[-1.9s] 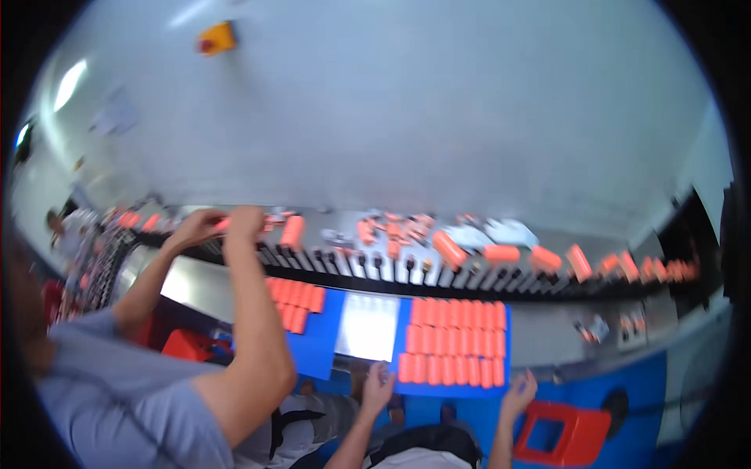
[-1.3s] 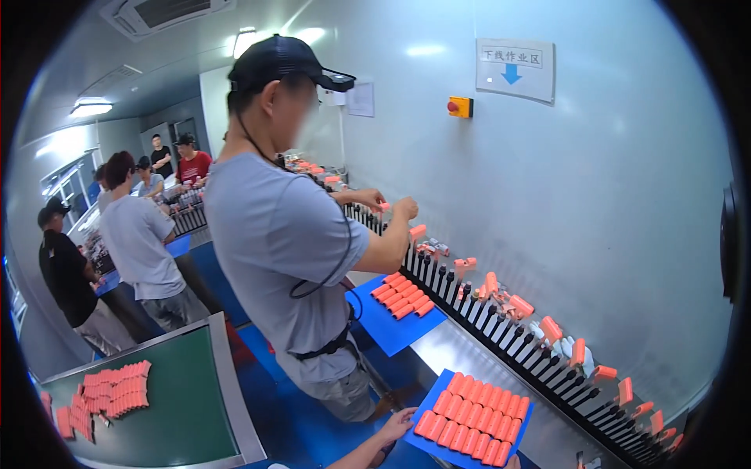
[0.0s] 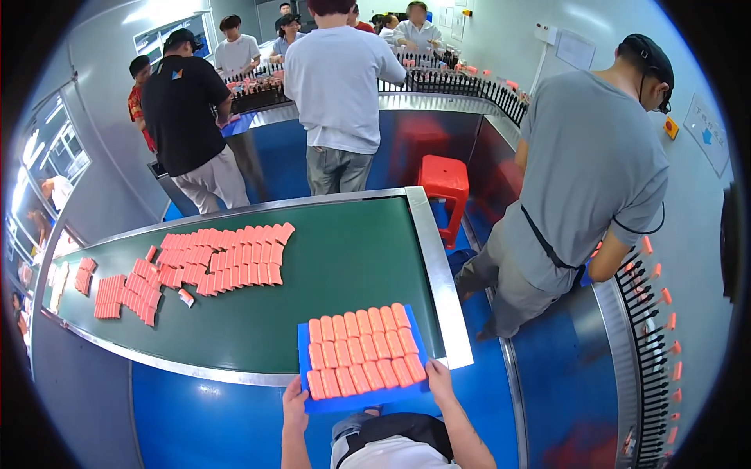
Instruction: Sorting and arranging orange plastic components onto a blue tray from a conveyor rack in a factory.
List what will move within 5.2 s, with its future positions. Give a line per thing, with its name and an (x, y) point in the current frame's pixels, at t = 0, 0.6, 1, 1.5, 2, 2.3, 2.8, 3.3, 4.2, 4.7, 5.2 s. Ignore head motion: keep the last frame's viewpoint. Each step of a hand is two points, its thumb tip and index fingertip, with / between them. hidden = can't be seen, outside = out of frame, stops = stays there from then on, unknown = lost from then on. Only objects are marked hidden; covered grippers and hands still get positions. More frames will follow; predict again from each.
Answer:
blue tray: (363, 359) (363, 359) (364, 373) (466, 346) (571, 370) (579, 377) (593, 380) stops
batch of orange plastic shells: (363, 351) (353, 302) (350, 288) (350, 288) hidden hidden hidden hidden hidden hidden hidden
orange plastic shell: (316, 385) (309, 330) (300, 324) hidden hidden hidden hidden hidden hidden hidden hidden
orange plastic shell: (331, 383) (321, 329) (312, 323) hidden hidden hidden hidden hidden hidden hidden hidden
orange plastic shell: hidden hidden hidden hidden hidden hidden (656, 392) (656, 386) (600, 398) (606, 393) (608, 391)
orange plastic shell: hidden hidden hidden hidden hidden hidden (649, 368) (649, 363) (593, 386) (603, 385) (606, 383)
left hand: (308, 394)/(305, 377) (300, 385)/(301, 370) (285, 401)/(286, 386) (391, 373)/(388, 339) (544, 343)/(555, 329) (557, 349)/(561, 336) (577, 348)/(577, 343) (656, 365)/(662, 363) (602, 384)/(608, 386) (608, 392)/(613, 383) (607, 387)/(616, 378)
right hand: (427, 362)/(423, 359) (423, 356)/(421, 354) (421, 368)/(416, 369) (505, 391)/(503, 381) (562, 420)/(573, 418) (568, 419)/(576, 429) (612, 421)/(619, 425) (661, 385)/(662, 388) (606, 400)/(614, 399) (610, 401)/(613, 401) (616, 396)/(618, 400)

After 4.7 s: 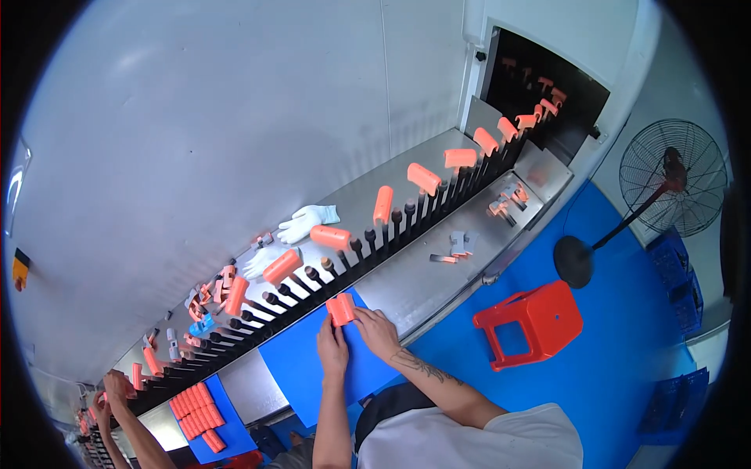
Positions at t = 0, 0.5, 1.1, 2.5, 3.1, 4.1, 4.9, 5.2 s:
orange plastic shell: hidden (375, 204) (305, 247) (323, 328) stops
orange plastic shell: hidden (327, 235) (270, 269) (312, 336) (310, 328) (310, 337) stops
orange plastic shell: hidden hidden hidden hidden (349, 222) (327, 279) (300, 337) (300, 343)
orange plastic shell: hidden hidden hidden hidden (300, 257) (265, 358) (291, 344) (290, 347)
left hand: (342, 328)/(330, 316) (335, 330)/(320, 315) (267, 295)/(254, 297) (320, 353)/(304, 339) (320, 344)/(294, 329) (272, 366)/(259, 361) (293, 360)/(285, 349) (290, 374)/(277, 358)
right hand: (357, 323)/(356, 310) (348, 316)/(356, 299) (288, 276)/(297, 265) (329, 347)/(325, 334) (339, 332)/(342, 298) (319, 300)/(313, 276) (307, 359)/(302, 348) (333, 350)/(332, 334)

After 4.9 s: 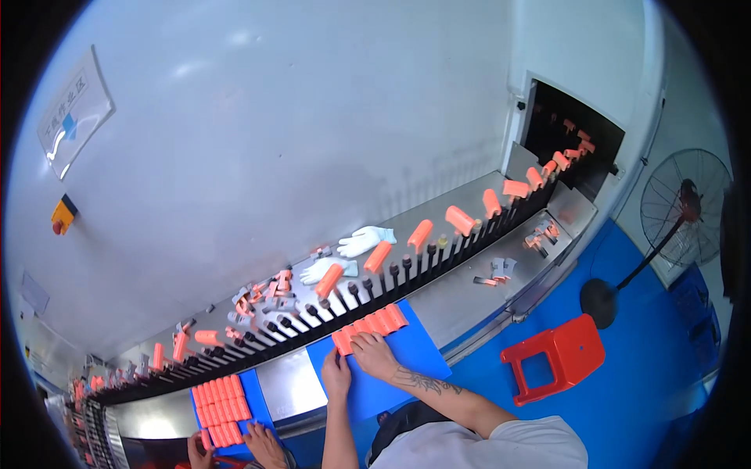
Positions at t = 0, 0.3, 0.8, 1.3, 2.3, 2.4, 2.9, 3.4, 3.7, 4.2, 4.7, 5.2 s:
orange plastic shell: hidden (433, 231) (377, 265) (351, 254) (330, 348) stops
orange plastic shell: hidden (388, 247) (337, 280) (286, 323) (320, 354) stops
orange plastic shell: hidden hidden hidden hidden hidden (404, 243) (404, 243) (352, 267) (393, 332) (415, 355) (406, 333) (405, 340)
orange plastic shell: hidden hidden hidden hidden hidden (361, 268) (361, 268) (309, 291) (334, 377) (398, 357) (394, 339) (394, 345)
orange plastic shell: hidden hidden hidden hidden hidden hidden hidden hidden hidden hidden (440, 215) (399, 258)
orange plastic shell: hidden hidden hidden hidden hidden hidden hidden hidden hidden hidden (399, 236) (360, 275)
left hand: (342, 357)/(335, 347) (340, 367)/(330, 351) (343, 286)/(330, 286) (297, 336)/(286, 323) (323, 370)/(310, 356) (323, 372)/(308, 358) (359, 298)/(353, 283) (309, 298)/(300, 301) (339, 377)/(328, 366) (404, 371)/(396, 357) (405, 357)/(391, 342) (370, 281)/(356, 282)
right hand: (357, 355)/(354, 344) (388, 341)/(389, 327) (370, 271)/(379, 262) (352, 270)/(355, 263) (333, 368)/(327, 352) (346, 368)/(341, 349) (419, 260)/(401, 242) (357, 276)/(363, 267) (392, 335)/(388, 316) (419, 368)/(421, 352) (421, 339)/(426, 328) (407, 264)/(412, 254)

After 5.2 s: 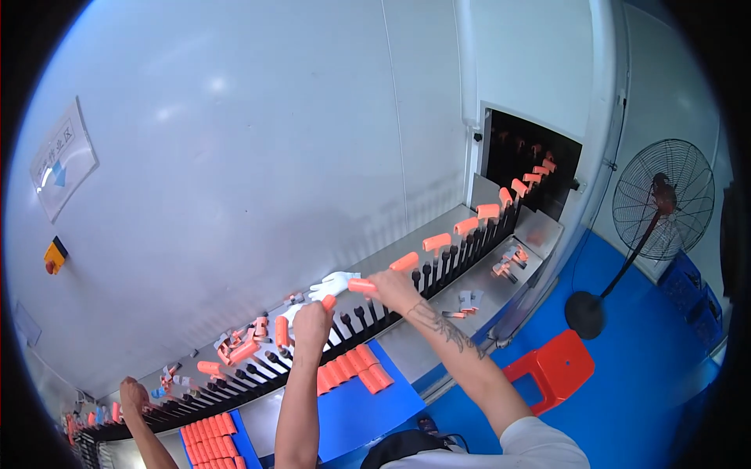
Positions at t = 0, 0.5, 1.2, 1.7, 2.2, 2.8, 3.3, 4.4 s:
orange plastic shell: (363, 286) (358, 365) (355, 367) (352, 376) stops
orange plastic shell: (327, 304) (329, 388) (344, 374) (342, 383) stops
orange plastic shell: hidden hidden (371, 257) (371, 257) (320, 292) (316, 377) (327, 399) (332, 389)
orange plastic shell: hidden hidden (331, 278) (331, 278) (286, 312) (283, 403) (318, 407) (323, 394)
orange plastic shell: hidden hidden hidden hidden hidden hidden (356, 275) (339, 295)
orange plastic shell: hidden hidden hidden hidden hidden hidden (315, 298) (305, 310)
left hand: (332, 309)/(319, 311) (323, 389)/(314, 376) (350, 388)/(340, 377) (335, 353)/(330, 336) (295, 325)/(283, 322) (289, 407)/(280, 397) (323, 417)/(311, 406) (305, 323)/(296, 321)
right hand: (365, 292)/(370, 282) (358, 366)/(358, 351) (359, 386)/(358, 375) (370, 298)/(374, 283) (326, 300)/(327, 288) (324, 380)/(319, 364) (344, 415)/(334, 406) (342, 306)/(346, 295)

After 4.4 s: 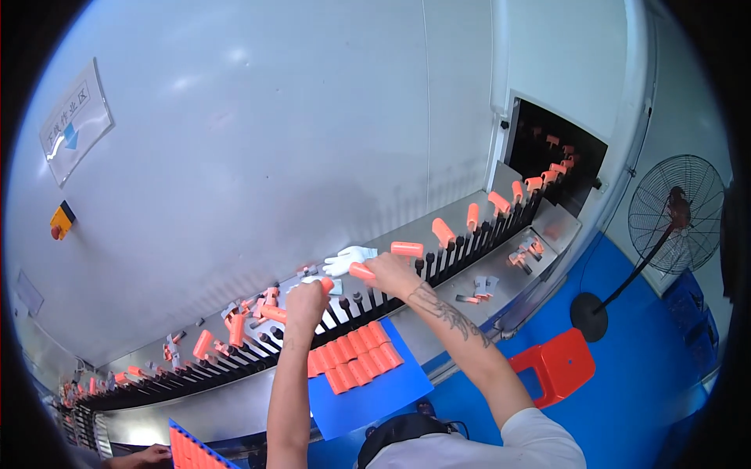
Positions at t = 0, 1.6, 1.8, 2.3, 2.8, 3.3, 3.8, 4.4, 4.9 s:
orange plastic shell: (363, 272) (324, 375) stops
orange plastic shell: (325, 285) (329, 381) hidden hidden hidden hidden (315, 379) stops
orange plastic shell: hidden hidden hidden (361, 259) (308, 278) (270, 275) (404, 372) (404, 362) (403, 369)
orange plastic shell: hidden hidden hidden (319, 279) (272, 295) (316, 372) (380, 393) (393, 369) (393, 375)
orange plastic shell: hidden hidden hidden hidden hidden hidden hidden (422, 230) (374, 266)
orange plastic shell: hidden hidden hidden hidden hidden hidden hidden (380, 250) (323, 269)
left hand: (327, 298)/(317, 295) (326, 401)/(315, 386) (326, 396)/(313, 382) (316, 335)/(321, 314) (277, 303)/(267, 302) (313, 375)/(310, 368) (378, 399)/(380, 386) (381, 374)/(392, 360) (352, 280)/(341, 274)
right hand: (367, 283)/(372, 272) (337, 402)/(333, 388) (371, 398)/(371, 383) (376, 281)/(377, 272) (313, 284)/(317, 278) (266, 291)/(275, 289) (400, 379)/(404, 368) (412, 358)/(414, 349) (368, 275)/(373, 261)

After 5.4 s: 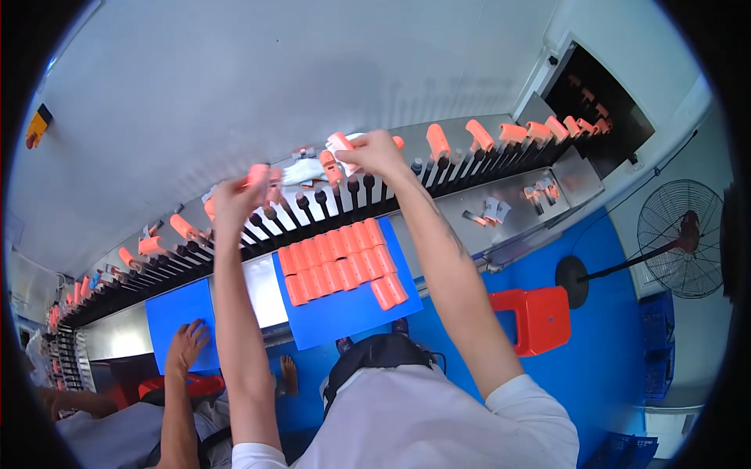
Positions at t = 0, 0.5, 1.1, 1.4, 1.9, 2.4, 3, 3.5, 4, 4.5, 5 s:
blue tray: (346, 283) (346, 283) (346, 283) (346, 283) (346, 283) (346, 283) (346, 283) (346, 283) (346, 283) (349, 294) (343, 298)
orange plastic shell: (374, 232) (374, 232) (374, 232) (374, 232) (374, 232) (374, 232) (374, 232) (374, 232) (374, 232) (386, 246) (364, 239)
orange plastic shell: (361, 236) (361, 236) (361, 236) (361, 236) (361, 236) (361, 236) (361, 236) (361, 236) (361, 236) (368, 251) (351, 248)
orange plastic shell: (349, 240) (349, 240) (349, 240) (349, 240) (349, 240) (349, 240) (349, 240) (349, 240) (349, 240) (354, 256) (339, 255)
orange plastic shell: (336, 244) (336, 244) (336, 244) (336, 244) (336, 244) (336, 244) (336, 244) (336, 244) (336, 244) (342, 260) (328, 261)
orange plastic shell: (323, 249) (323, 249) (323, 249) (323, 249) (323, 249) (323, 249) (323, 249) (323, 249) (323, 249) (328, 264) (317, 269)
orange plastic shell: (311, 252) (311, 252) (311, 252) (311, 252) (311, 252) (311, 252) (311, 252) (311, 252) (311, 252) (314, 268) (305, 277)
orange plastic shell: (299, 257) (299, 257) (299, 257) (299, 257) (299, 257) (299, 257) (299, 257) (299, 257) (299, 257) (305, 272) (296, 284)
orange plastic shell: (287, 260) (287, 260) (287, 260) (287, 260) (287, 260) (287, 260) (287, 260) (287, 260) (287, 260) (294, 275) (286, 290)
orange plastic shell: (385, 259) (385, 259) (385, 259) (385, 259) (385, 259) (385, 259) (385, 259) (385, 259) (385, 259) (396, 276) (382, 262)
orange plastic shell: (371, 264) (371, 264) (371, 264) (371, 264) (371, 264) (371, 264) (371, 264) (371, 264) (371, 264) (382, 280) (371, 270)
orange plastic shell: (358, 269) (358, 269) (358, 269) (358, 269) (358, 269) (358, 269) (358, 269) (358, 269) (358, 269) (369, 285) (359, 278)
orange plastic shell: (345, 273) (345, 273) (345, 273) (345, 273) (345, 273) (345, 273) (345, 273) (345, 273) (345, 273) (356, 289) (347, 286)
orange plastic shell: (332, 277) (332, 277) (332, 277) (332, 277) (332, 277) (332, 277) (332, 277) (332, 277) (332, 277) (341, 294) (335, 294)
orange plastic shell: (319, 281) (319, 281) (319, 281) (319, 281) (319, 281) (319, 281) (319, 281) (319, 281) (319, 281) (328, 298) (324, 302)
orange plastic shell: (307, 286) (307, 286) (307, 286) (307, 286) (307, 286) (307, 286) (307, 286) (307, 286) (307, 286) (314, 302) (312, 308)
orange plastic shell: (295, 290) (295, 290) (295, 290) (295, 290) (295, 290) (295, 290) (295, 290) (295, 290) (295, 290) (312, 303) (306, 311)
orange plastic shell: (395, 288) (395, 288) (395, 288) (395, 288) (395, 288) (395, 288) (395, 288) (395, 288) (395, 288) (413, 305) (404, 284)
orange plastic shell: (383, 294) (383, 294) (383, 294) (383, 294) (383, 294) (383, 294) (383, 294) (383, 294) (383, 294) (401, 310) (392, 293)
orange plastic shell: (341, 150) (368, 308) (370, 306) (370, 306) (370, 306) (370, 306) (370, 306) (370, 306) (370, 306) (388, 315) (380, 302)
orange plastic shell: (258, 179) (349, 314) (357, 310) (357, 310) (357, 310) (357, 310) (357, 310) (357, 310) (357, 310) (375, 319) (368, 309)
orange plastic shell: hidden hidden (422, 149) (383, 165) (351, 185) (340, 310) (341, 314) (341, 314) (341, 314) (352, 325) (352, 321)
orange plastic shell: hidden hidden (367, 161) (321, 186) (250, 229) (323, 316) (328, 316) (328, 316) (328, 316) (341, 327) (341, 326)
orange plastic shell: hidden hidden hidden hidden hidden (351, 155) (351, 155) (302, 144) (291, 323) (303, 348) (316, 356)
orange plastic shell: hidden hidden hidden hidden (291, 170) (291, 170) (291, 170) (208, 194) (279, 330) (290, 348) (304, 359)
left hand: (265, 188)/(258, 185) (341, 328)/(349, 312) (343, 289)/(343, 276) (327, 188)/(344, 164) (261, 233)/(258, 227) (320, 332)/(321, 316) (292, 214)/(293, 202) (226, 206)/(225, 208) (286, 344)/(295, 332) (300, 347)/(289, 333) (304, 360)/(294, 344)
right hand: (344, 168)/(350, 163) (364, 321)/(366, 306) (399, 248)/(400, 238) (380, 158)/(395, 163) (342, 193)/(348, 199) (336, 330)/(338, 316) (374, 188)/(350, 168) (305, 178)/(309, 168) (304, 342)/(304, 332) (406, 313)/(414, 310) (408, 282)/(408, 279)

